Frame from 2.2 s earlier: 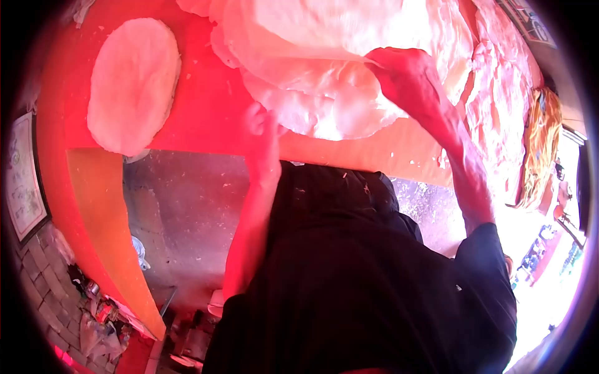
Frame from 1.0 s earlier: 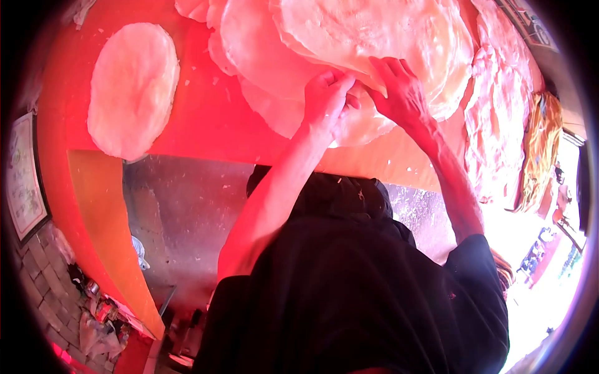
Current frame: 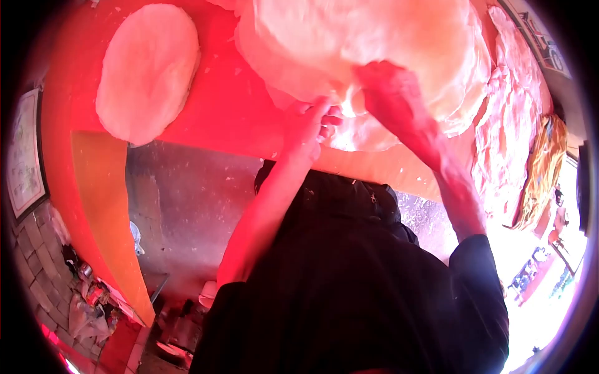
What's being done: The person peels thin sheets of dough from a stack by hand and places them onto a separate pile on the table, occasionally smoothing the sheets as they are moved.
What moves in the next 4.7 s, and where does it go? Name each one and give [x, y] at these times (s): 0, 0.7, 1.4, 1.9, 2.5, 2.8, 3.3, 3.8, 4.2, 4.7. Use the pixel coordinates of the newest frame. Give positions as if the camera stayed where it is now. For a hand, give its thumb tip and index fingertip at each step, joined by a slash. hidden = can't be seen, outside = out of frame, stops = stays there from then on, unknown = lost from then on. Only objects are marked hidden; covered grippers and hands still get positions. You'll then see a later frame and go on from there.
thin round dough sheets: [360, 33] [336, 44] [354, 53] [343, 47] [446, 4] [412, 6] [492, 12] hidden outside [356, 42]
single thin dough sheet: hidden hidden hidden hidden hidden hidden outside outside [356, 32] hidden
left hand: [327, 97]/[331, 101] [323, 100]/[327, 98] [287, 109]/[302, 108] [286, 111]/[298, 111] [308, 96]/[310, 86] [334, 60]/[336, 62] [354, 18]/[361, 30] [349, 25]/[341, 26] [363, 85]/[367, 98] [365, 118]/[367, 130]
right hand: [374, 85]/[368, 82] [364, 103]/[355, 87] [353, 125]/[351, 100] [319, 138]/[330, 104] [447, 10]/[444, 2] [465, 18]/[453, 7] unknown

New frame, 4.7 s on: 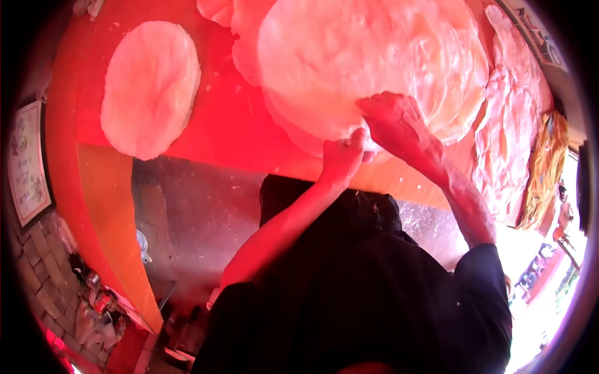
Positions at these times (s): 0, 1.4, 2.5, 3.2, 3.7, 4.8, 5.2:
thin round dough sheets: [351, 56] [399, 59] [392, 61] [377, 72] [318, 88] [282, 80] [124, 97]
left hand: [363, 131]/[366, 142] [362, 116]/[362, 117] [337, 122]/[341, 122] [358, 142]/[351, 141] [277, 137]/[281, 108] [208, 108]/[197, 96] [88, 139]/[88, 132]
right hand: [371, 119]/[370, 111] [414, 111]/[413, 108] [408, 100]/[400, 95] [346, 135]/[368, 111] [374, 116]/[370, 97] [380, 9]/[375, 3] [140, 11]/[143, 11]

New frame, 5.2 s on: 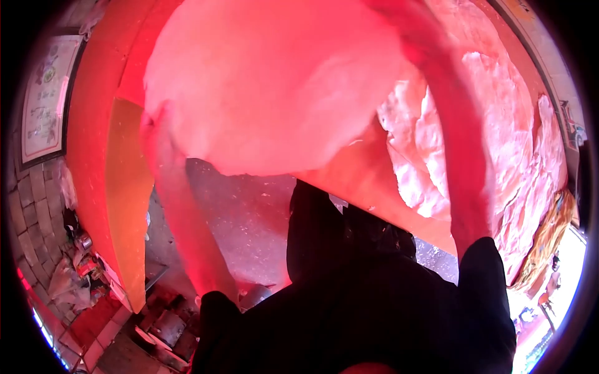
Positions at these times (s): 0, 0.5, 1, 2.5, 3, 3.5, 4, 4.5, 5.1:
thin round dough sheets: [276, 79] [247, 82] [255, 74] stops
thin round dough sheets: hidden hidden hidden [492, 158] [494, 145] [487, 132] [501, 153] [504, 160] [500, 143]
left hand: [168, 102]/[167, 92] [173, 109]/[175, 105] [183, 119]/[180, 112] [454, 189]/[452, 188] [469, 183]/[469, 174] [471, 183]/[466, 178] [480, 183]/[473, 175] [480, 178]/[480, 179] [448, 177]/[445, 173]
right hand: [376, 5]/[361, 1] [316, 47]/[332, 36] [364, 74]/[377, 57] [482, 203]/[483, 201] [509, 185]/[508, 179] [520, 153]/[520, 150] [509, 178]/[508, 176] [496, 192]/[498, 191] [568, 183]/[567, 181]

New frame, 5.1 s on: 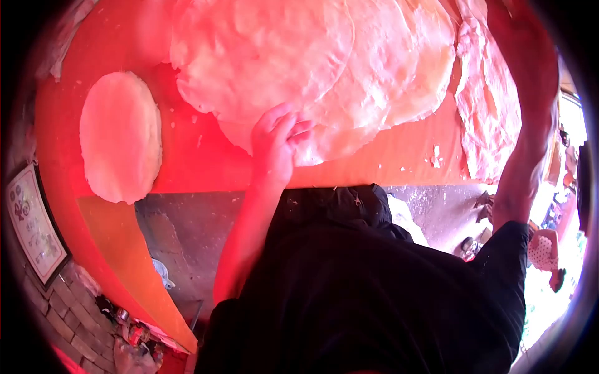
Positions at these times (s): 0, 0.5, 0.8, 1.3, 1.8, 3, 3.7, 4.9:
thin round dough sheets: [326, 24] [269, 17] [257, 65] [243, 58] [271, 37] [387, 144] [311, 3] outside
left hand: [288, 113]/[292, 108] [234, 131]/[236, 127] [235, 124]/[240, 119] [229, 116]/[235, 105] [273, 127]/[280, 124] [228, 52]/[241, 40] [265, 112]/[280, 99] [276, 105]/[272, 100]
right hand: outside [336, 58]/[322, 54] [317, 90]/[308, 86] [285, 97]/[272, 86] [338, 54]/[330, 53] [527, 154]/[525, 120] [379, 78]/[361, 60] outside

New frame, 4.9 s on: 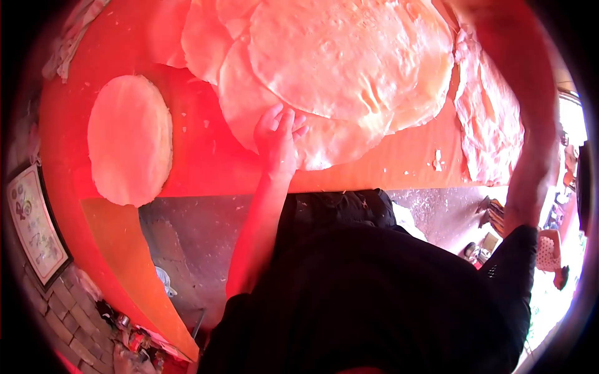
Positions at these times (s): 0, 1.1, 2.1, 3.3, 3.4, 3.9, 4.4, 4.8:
thin round dough sheets: [473, 7] [319, 37] [366, 37] [341, 60] [431, 46] [340, 50] [304, 70] [299, 74]
left hand: [288, 111]/[284, 106] [301, 100]/[312, 98] [343, 81]/[347, 85] [321, 100]/[318, 104] [322, 96]/[308, 97] [273, 136]/[274, 135] [284, 131]/[283, 128] [309, 143]/[310, 144]
right hand: [455, 1]/outside [359, 77]/[356, 71] [387, 69]/[383, 69] [413, 85]/[412, 78] [463, 29]/[468, 20] [363, 103]/[361, 98] [303, 121]/[306, 117] [285, 133]/[299, 114]

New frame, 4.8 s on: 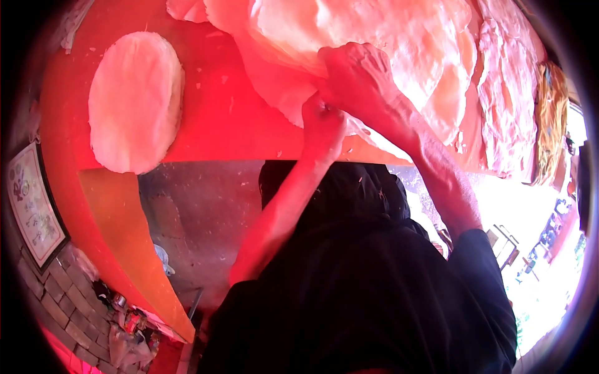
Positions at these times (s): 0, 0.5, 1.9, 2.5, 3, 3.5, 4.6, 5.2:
thin round dough sheets: [342, 28] [478, 47] [276, 80] [270, 95] [317, 105] [262, 45] [287, 54] [233, 37]
left hand: [344, 102]/[344, 103] [309, 87]/[320, 88] [211, 151]/[228, 125] [241, 154]/[247, 138] [228, 165]/[243, 154] [206, 102]/[239, 78] [208, 91]/[220, 79] [162, 84]/[160, 78]
right hand: [320, 87]/[336, 69] outside [324, 149]/[312, 140] [233, 161]/[245, 125] [278, 52]/[286, 32] outside [383, 36]/[375, 31] outside

